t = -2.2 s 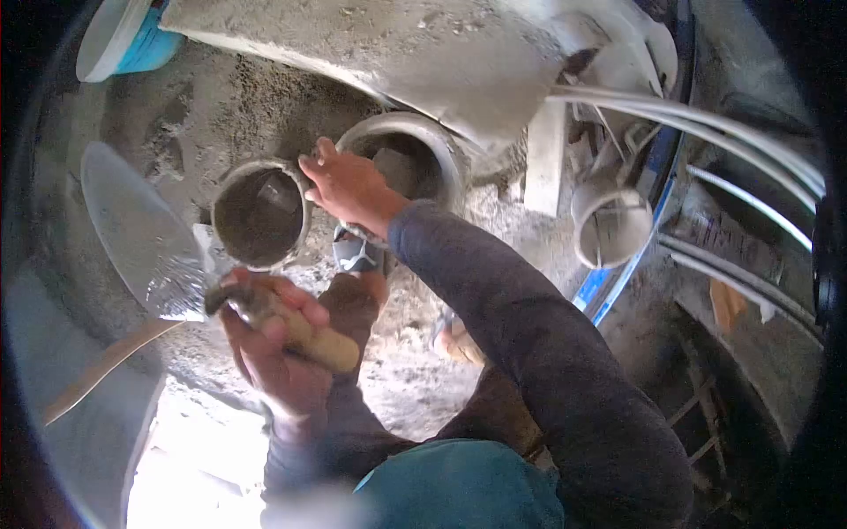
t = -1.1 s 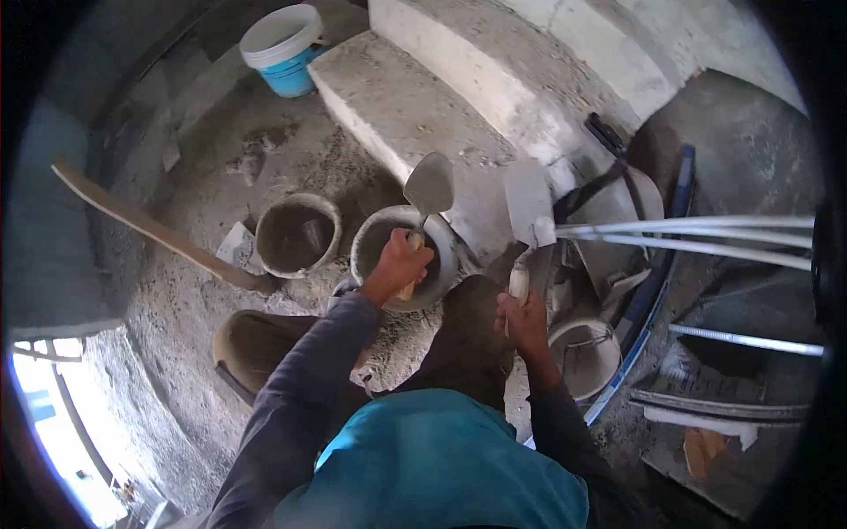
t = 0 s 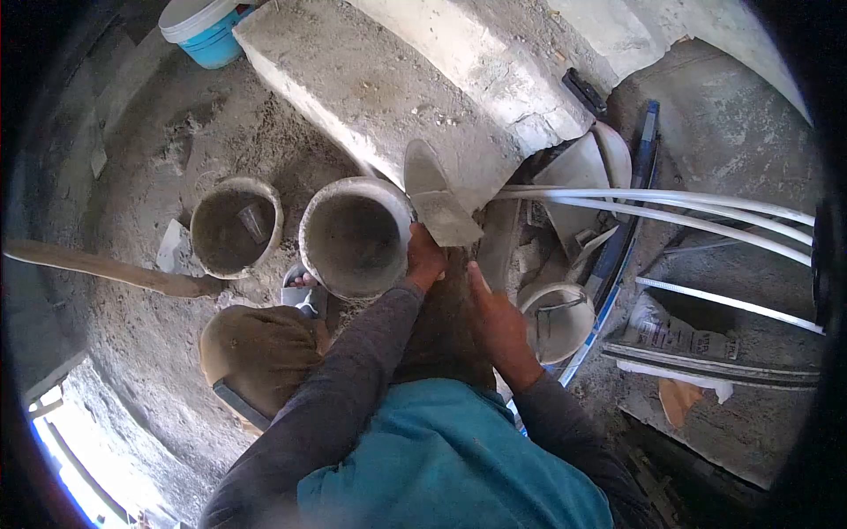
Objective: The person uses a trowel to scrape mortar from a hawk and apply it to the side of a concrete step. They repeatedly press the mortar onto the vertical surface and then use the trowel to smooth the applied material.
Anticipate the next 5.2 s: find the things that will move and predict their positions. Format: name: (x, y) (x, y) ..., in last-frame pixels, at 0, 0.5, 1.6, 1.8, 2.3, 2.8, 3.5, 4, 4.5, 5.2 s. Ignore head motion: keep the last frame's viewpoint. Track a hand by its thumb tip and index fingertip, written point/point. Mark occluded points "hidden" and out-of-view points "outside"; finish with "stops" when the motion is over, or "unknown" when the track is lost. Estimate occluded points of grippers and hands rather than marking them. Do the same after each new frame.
rounded-blade trowel with wooden handle: (425, 179) (424, 180) (397, 164) (395, 181) (382, 180) (412, 198) (430, 174) (431, 171) (432, 164) (427, 158)
rectangular-blade trowel with pale handle: (451, 224) (455, 229) (512, 157) (546, 152) (527, 151) (484, 263) (475, 222) (479, 218) (473, 210) (473, 200)
left hand: (444, 227)/(432, 222) (441, 225)/(430, 219) (432, 212)/(436, 200) (314, 207)/(372, 172) (339, 179)/(337, 173) (408, 231)/(408, 226) (439, 208)/(441, 206) (446, 211)/(436, 200) (449, 209)/(442, 197) (445, 202)/(436, 191)
right hand: (473, 303)/(475, 265) (470, 296)/(473, 255) (456, 248)/(470, 234) (475, 255)/(484, 233) (491, 232)/(510, 205) (488, 338)/(500, 299) (475, 294)/(482, 257) (470, 284)/(484, 253) (465, 284)/(474, 254) (464, 278)/(472, 246)

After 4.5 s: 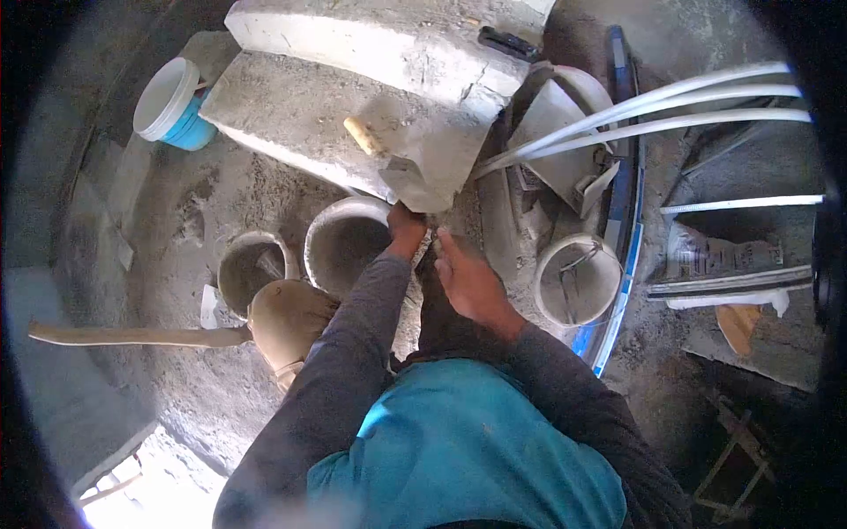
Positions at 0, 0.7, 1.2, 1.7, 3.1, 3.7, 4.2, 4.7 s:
rectangular-blade trowel with pale handle: (422, 194) (418, 187) (411, 198) (407, 181) (425, 186) (419, 189) (415, 182) (440, 231)
left hand: (427, 202)/(419, 193) (425, 196)/(415, 189) (423, 201)/(419, 196) (422, 197)/(418, 193) (419, 202)/(413, 199) (420, 198)/(412, 197) (419, 196)/(409, 194) (413, 193)/(394, 208)
right hand: (445, 265)/(448, 235) (442, 260)/(443, 227) (442, 262)/(441, 229) (436, 248)/(436, 214) (444, 251)/(447, 220) (437, 255)/(442, 221) (436, 246)/(438, 214) (465, 227)/(478, 207)

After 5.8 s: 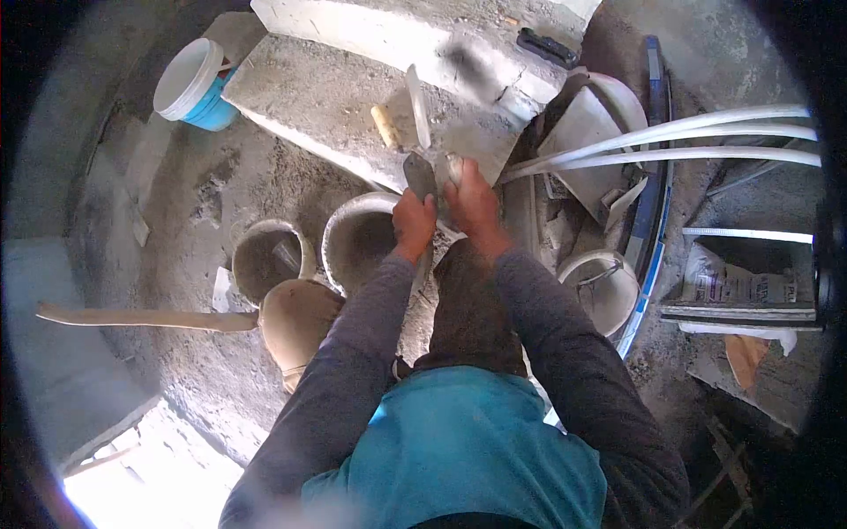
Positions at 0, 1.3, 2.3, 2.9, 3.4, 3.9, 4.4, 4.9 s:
rectangular-blade trowel with pale handle: (422, 122) (430, 120) (421, 132) (414, 134) (466, 205) (457, 205) (456, 204) (455, 185)
right hand: (447, 180)/(463, 163) (446, 180)/(459, 166) (449, 189)/(462, 174) (450, 189)/(462, 172) (484, 259)/(491, 235) (470, 257)/(476, 236) (467, 255)/(477, 229) (462, 243)/(471, 222)

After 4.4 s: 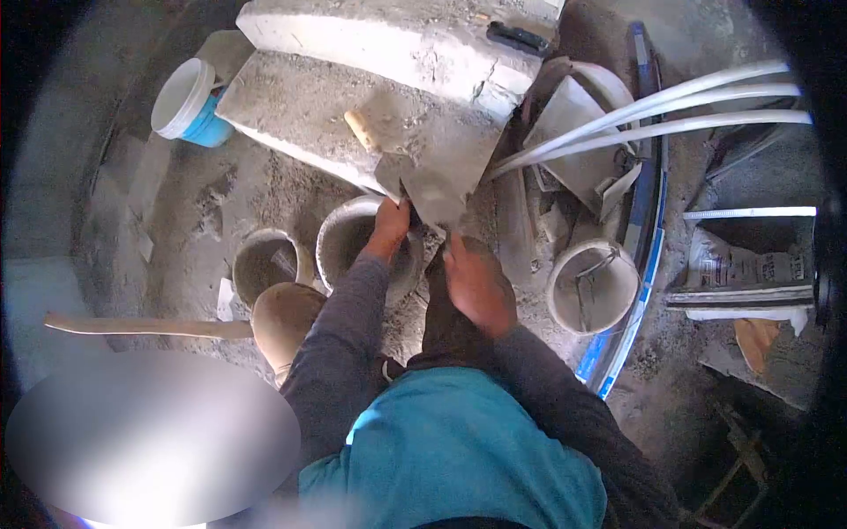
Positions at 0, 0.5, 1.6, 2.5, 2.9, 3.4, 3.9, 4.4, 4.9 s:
rectangular-blade trowel with pale handle: (437, 200) (436, 182) (426, 188) (427, 179) (441, 184) (444, 193) (438, 199) (428, 178) (436, 197)
right hand: (450, 250)/(460, 223) (446, 239)/(455, 218) (447, 249)/(453, 221) (449, 234)/(454, 205) (457, 240)/(466, 212) (461, 244)/(468, 219) (456, 251)/(462, 220) (447, 236)/(455, 208) (452, 247)/(458, 220)

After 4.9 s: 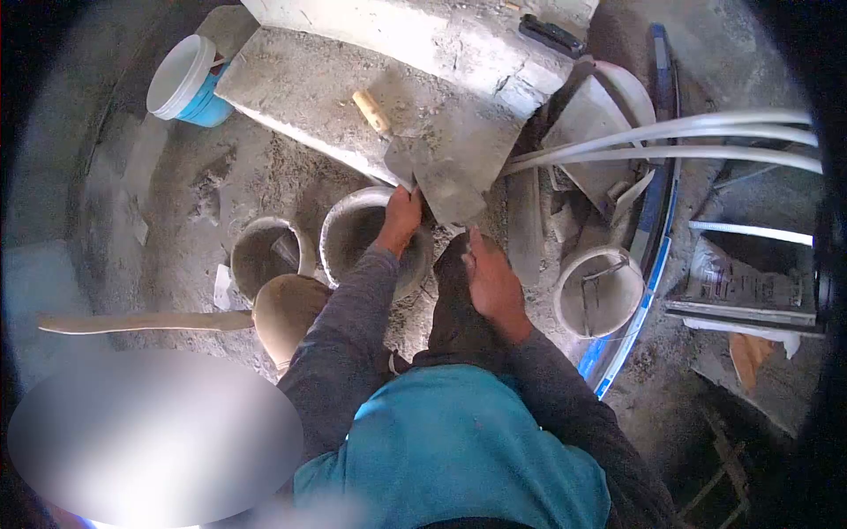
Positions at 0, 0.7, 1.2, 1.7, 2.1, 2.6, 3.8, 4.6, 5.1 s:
rounded-blade trowel with wooden handle: (401, 155) (397, 156) (404, 155) (401, 158) (402, 156) (398, 156) (432, 158) (298, 332) (208, 476)
rectangular-blade trowel with pale handle: (454, 197) (439, 166) (463, 201) (453, 174) (454, 193) (446, 169) (546, 164) (522, 121) hidden
left hand: (420, 183)/(415, 182) (422, 180)/(418, 188) (420, 184)/(414, 191) (422, 184)/(417, 190) (420, 185)/(412, 193) (425, 180)/(422, 193) (406, 143)/(415, 145) (317, 390)/(280, 360) (284, 471)/(258, 424)
right hand: (468, 251)/(476, 222) (460, 227)/(468, 198) (475, 254)/(485, 222) (469, 235)/(479, 202) (472, 249)/(481, 217) (465, 232)/(473, 202) (484, 218)/(496, 211) (381, 352)/(394, 272) outside/(121, 501)

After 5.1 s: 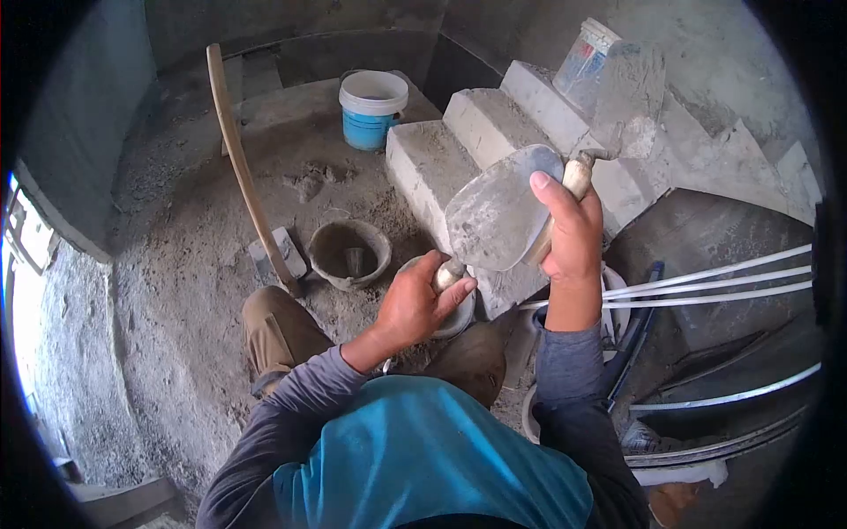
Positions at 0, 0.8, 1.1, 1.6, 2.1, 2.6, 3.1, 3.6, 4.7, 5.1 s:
rounded-blade trowel with wooden handle: (492, 220) (454, 208) (460, 192) (510, 217) (509, 223) (482, 232) (493, 250) (500, 271) (491, 270) (491, 269)
rectangular-blade trowel with pale handle: (627, 116) (614, 114) (618, 147) (591, 228) (559, 286) (525, 271) (553, 323) (519, 308) (507, 293) (504, 292)
left hand: (473, 281)/(443, 263) (389, 229)/(380, 194) (369, 213)/(368, 190) (433, 236)/(429, 203) (503, 262)/(497, 267) (489, 271)/(478, 271) (474, 279)/(467, 264) (468, 267)/(469, 254) (457, 255)/(454, 254) (457, 257)/(454, 256)
right hand: (538, 172)/(541, 161) (502, 157)/(510, 146) (529, 190)/(533, 166) (542, 267)/(543, 259) (536, 325)/(545, 310) (514, 319)/(523, 304) (528, 364)/(547, 352) (498, 354)/(517, 338) (498, 339)/(510, 321) (499, 335)/(509, 317)

